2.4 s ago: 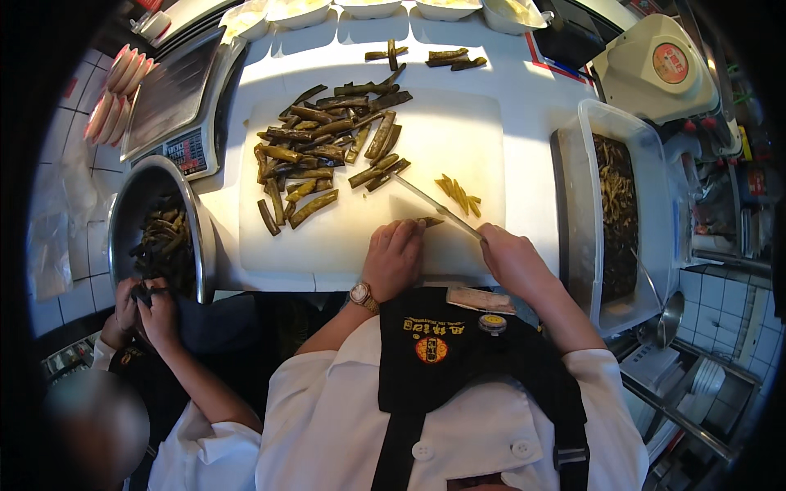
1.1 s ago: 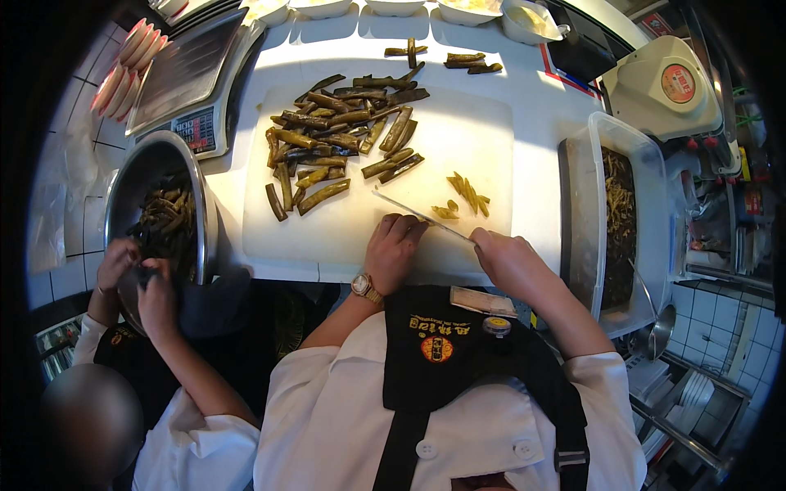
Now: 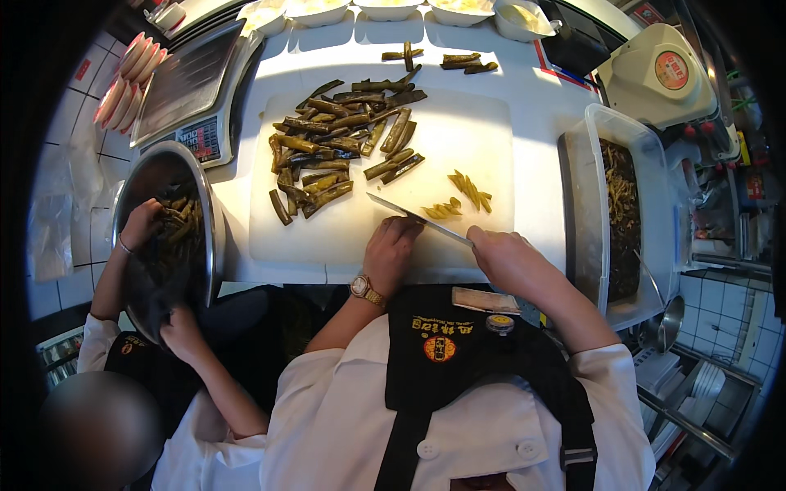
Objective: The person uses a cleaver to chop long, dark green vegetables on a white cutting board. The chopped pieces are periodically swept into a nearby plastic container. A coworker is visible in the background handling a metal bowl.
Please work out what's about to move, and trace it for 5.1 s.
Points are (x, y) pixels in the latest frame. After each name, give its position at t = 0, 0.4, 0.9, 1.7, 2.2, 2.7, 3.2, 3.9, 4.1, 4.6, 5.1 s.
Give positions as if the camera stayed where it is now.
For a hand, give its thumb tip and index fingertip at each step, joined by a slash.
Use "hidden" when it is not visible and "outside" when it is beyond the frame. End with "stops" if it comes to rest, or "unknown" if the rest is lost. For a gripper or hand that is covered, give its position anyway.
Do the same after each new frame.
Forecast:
cleaver with red handle: (430, 223) (452, 213) (485, 215) (453, 215) (448, 217) (447, 204) (438, 201) (434, 209) (426, 217) (424, 219) (417, 220)
bunch of dark green vegetable strips: (394, 166) (394, 166) (405, 172) (434, 215) (434, 217) (434, 219) (429, 220) (419, 220) (418, 220) (414, 222) (407, 223)
left hand: (408, 238)/(421, 225) (390, 224)/(399, 216) (395, 188)/(396, 174) (424, 236)/(429, 211) (422, 237)/(428, 214) (419, 233)/(428, 214) (417, 235)/(426, 217) (407, 236)/(418, 220) (409, 236)/(418, 220) (406, 235)/(414, 221) (401, 240)/(412, 224)
right hand: (479, 248)/(482, 245) (482, 249)/(486, 245) (514, 248)/(518, 243) (504, 243)/(501, 236) (495, 241)/(493, 235) (488, 234)/(486, 230) (477, 228)/(475, 224) (478, 236)/(477, 233) stops

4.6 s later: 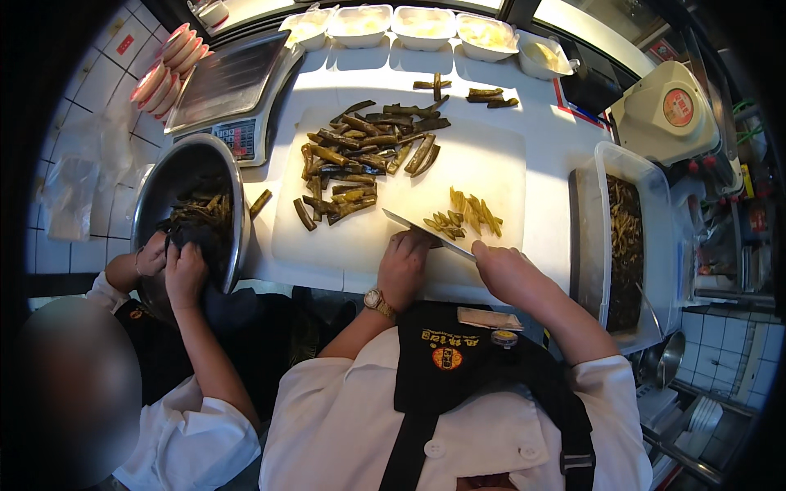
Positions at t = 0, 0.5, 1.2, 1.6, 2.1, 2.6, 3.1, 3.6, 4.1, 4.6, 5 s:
cleaver with red handle: (440, 239) (433, 240) (420, 239) (526, 221) (483, 229) (675, 281) (552, 210) (499, 203) (513, 205) (505, 208) (507, 210)
pair of dark green vegetable strips: (422, 156) (422, 156) (422, 156) (422, 156) (422, 156) (422, 156) (422, 156) (422, 156) (427, 150) (453, 203) hidden
pile of chopped yellow-green vegetable slices: (467, 215) (467, 215) (467, 215) (467, 215) (508, 210) hidden hidden hidden hidden hidden hidden
left hand: (421, 253)/(429, 241) (415, 258)/(427, 243) (416, 255)/(422, 247) (451, 246)/(428, 204) (495, 211)/(479, 172) (667, 243)/(667, 227) (478, 196)/(478, 181) (460, 234)/(450, 202) (452, 175)/(447, 155) (452, 219)/(461, 198) (459, 219)/(469, 194)
right hand: (485, 265)/(484, 260) (485, 263)/(483, 259) (471, 258)/(470, 254) (524, 250)/(526, 246) (475, 254)/(475, 247) (642, 296)/(650, 289) (547, 252)/(549, 239) (519, 238)/(517, 230) (525, 238)/(526, 231) (519, 244)/(521, 236) (518, 246)/(523, 238)

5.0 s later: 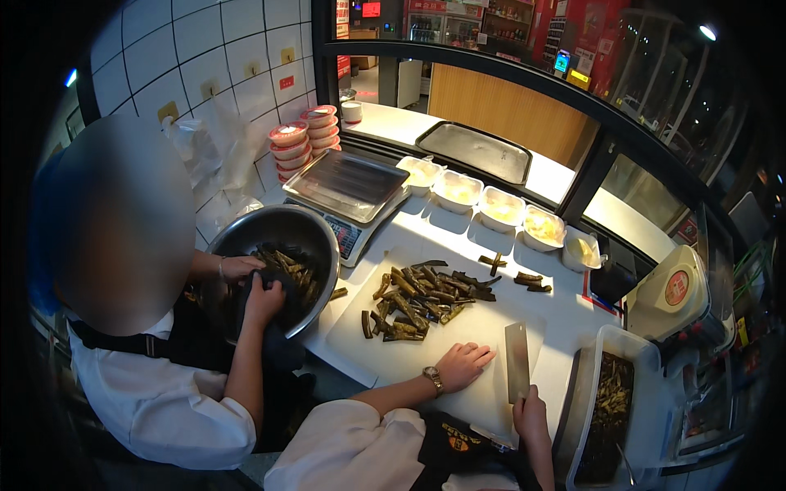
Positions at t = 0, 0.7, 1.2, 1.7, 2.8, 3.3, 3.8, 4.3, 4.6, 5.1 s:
left hand: (479, 369)/(493, 352) (478, 375)/(492, 359) (481, 383)/(495, 366) (477, 379)/(493, 373) (467, 377)/(475, 360) (470, 376)/(483, 366) (463, 393)/(479, 379) (468, 388)/(478, 376) (457, 390)/(464, 378) (457, 386)/(458, 383)

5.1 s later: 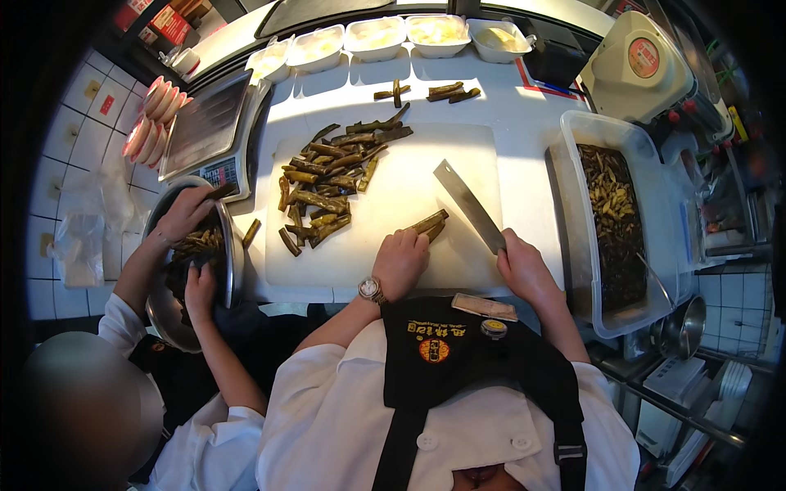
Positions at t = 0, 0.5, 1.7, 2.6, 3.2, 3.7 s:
cleaver with red handle: (474, 214) (473, 214) (463, 229) (449, 237) (457, 225) (453, 240)
pair of dark green vegetable strips: (429, 226) (433, 228) (450, 240) stops
left hand: (421, 250)/(421, 247) (422, 248)/(422, 245) (436, 256)/(448, 236) stops

